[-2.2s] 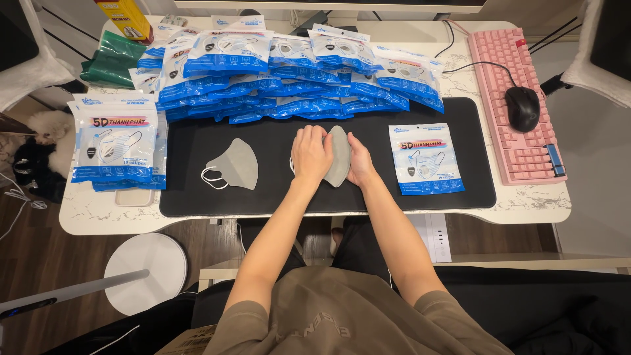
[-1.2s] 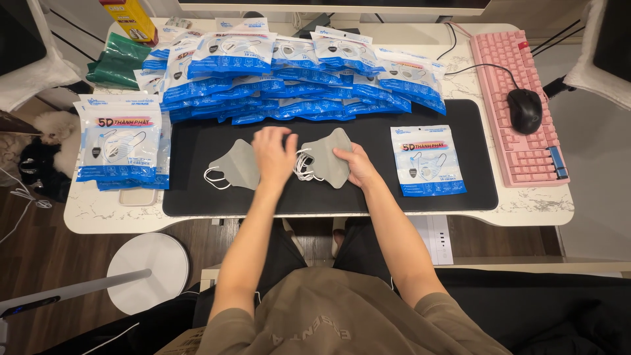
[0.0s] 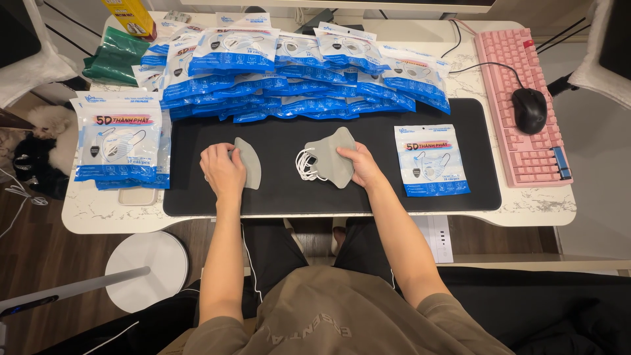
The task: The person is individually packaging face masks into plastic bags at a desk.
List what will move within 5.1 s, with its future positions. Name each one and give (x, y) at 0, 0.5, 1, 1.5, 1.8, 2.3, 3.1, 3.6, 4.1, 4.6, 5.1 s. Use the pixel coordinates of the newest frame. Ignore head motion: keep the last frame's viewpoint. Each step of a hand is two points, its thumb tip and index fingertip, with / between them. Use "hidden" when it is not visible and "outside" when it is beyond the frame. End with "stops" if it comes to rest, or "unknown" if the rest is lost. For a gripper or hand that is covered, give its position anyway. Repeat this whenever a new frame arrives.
single grey face mask: (244, 164) (242, 161) (317, 155) (337, 157) hidden hidden hidden hidden hidden hidden hidden
blue and white plastic mask bag: (432, 161) (432, 161) (432, 161) (432, 161) (432, 161) (432, 161) (428, 164) (389, 94) (263, 110) (265, 127) (247, 116)
left hand: (235, 150)/(232, 151) (226, 146)/(227, 142) (315, 132)/(315, 126) (335, 136)/(333, 132) (335, 138)/(331, 136) (349, 132)/(349, 127) (402, 149)/(405, 134) (341, 102)/(348, 89) (239, 122)/(249, 118) (245, 138)/(245, 116) (227, 133)/(226, 130)

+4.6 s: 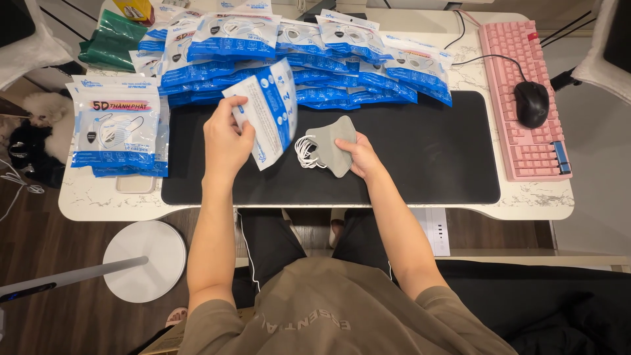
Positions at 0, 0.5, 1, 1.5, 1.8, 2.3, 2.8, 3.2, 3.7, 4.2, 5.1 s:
stack of grey face masks: (330, 146) (331, 146) (332, 145) (344, 142) (331, 149) (333, 144) (342, 147) (342, 148) (340, 149) (341, 146) hidden
blue and white plastic mask bag: (264, 112) (247, 100) (275, 150) (280, 151) (288, 147) (291, 137) (304, 133) (306, 136) (307, 140) (309, 141) (315, 141)
left hand: (244, 125)/(244, 102) (226, 119)/(225, 116) (304, 152)/(303, 150) (302, 150)/(312, 147) (327, 152)/(318, 144) (329, 151)/(326, 145) (326, 151)/(330, 134) (329, 149)/(334, 139) (327, 144)/(332, 137) (330, 144)/(334, 138) (331, 148)/(338, 142)
right hand: (334, 141)/(333, 131) (334, 141)/(333, 132) (334, 139)/(333, 129) (340, 135)/(338, 123) (320, 143)/(321, 133) (321, 143)/(329, 141) (327, 135)/(336, 141) (329, 139)/(337, 144) stops

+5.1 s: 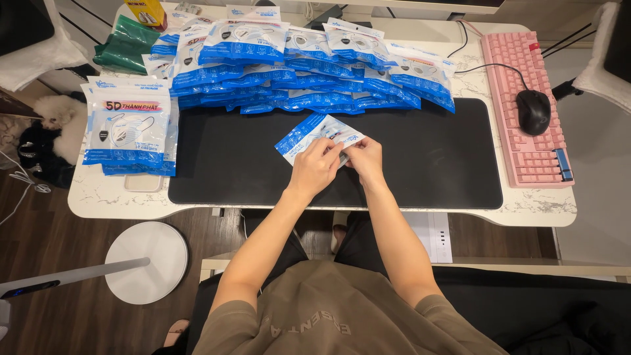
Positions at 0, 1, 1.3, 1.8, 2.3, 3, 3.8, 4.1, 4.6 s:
blue and white plastic mask bag: (319, 144) (325, 147) (330, 150) (328, 152) (341, 155) (336, 156) (332, 164) stops
left hand: (335, 151)/(342, 145) (343, 157)/(349, 151) (351, 164)/(356, 162) (354, 166)/(358, 164) (341, 195)/(341, 151) (324, 154)/(322, 151) (310, 135)/(310, 139) stops
right hand: (336, 145)/(343, 146) (341, 154)/(347, 147) (340, 149)/(347, 144) (337, 148)/(343, 141) (347, 143)/(351, 136) (354, 125)/(355, 125) (354, 134)/(356, 138) (348, 142)/(353, 135) (347, 141)/(349, 139)

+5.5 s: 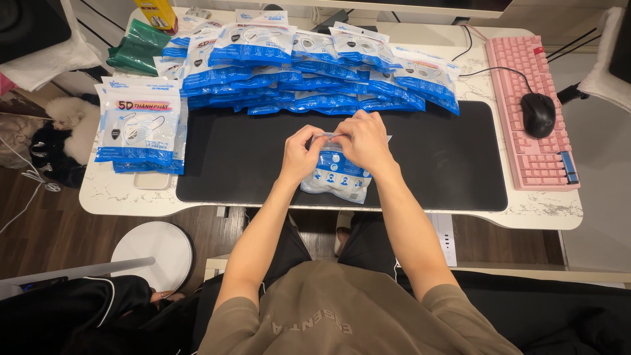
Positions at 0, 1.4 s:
blue and white plastic mask bag: (339, 168) (335, 137)
left hand: (326, 135)/(328, 138) (324, 151)/(317, 144)
right hand: (334, 137)/(336, 142) (354, 120)/(371, 97)

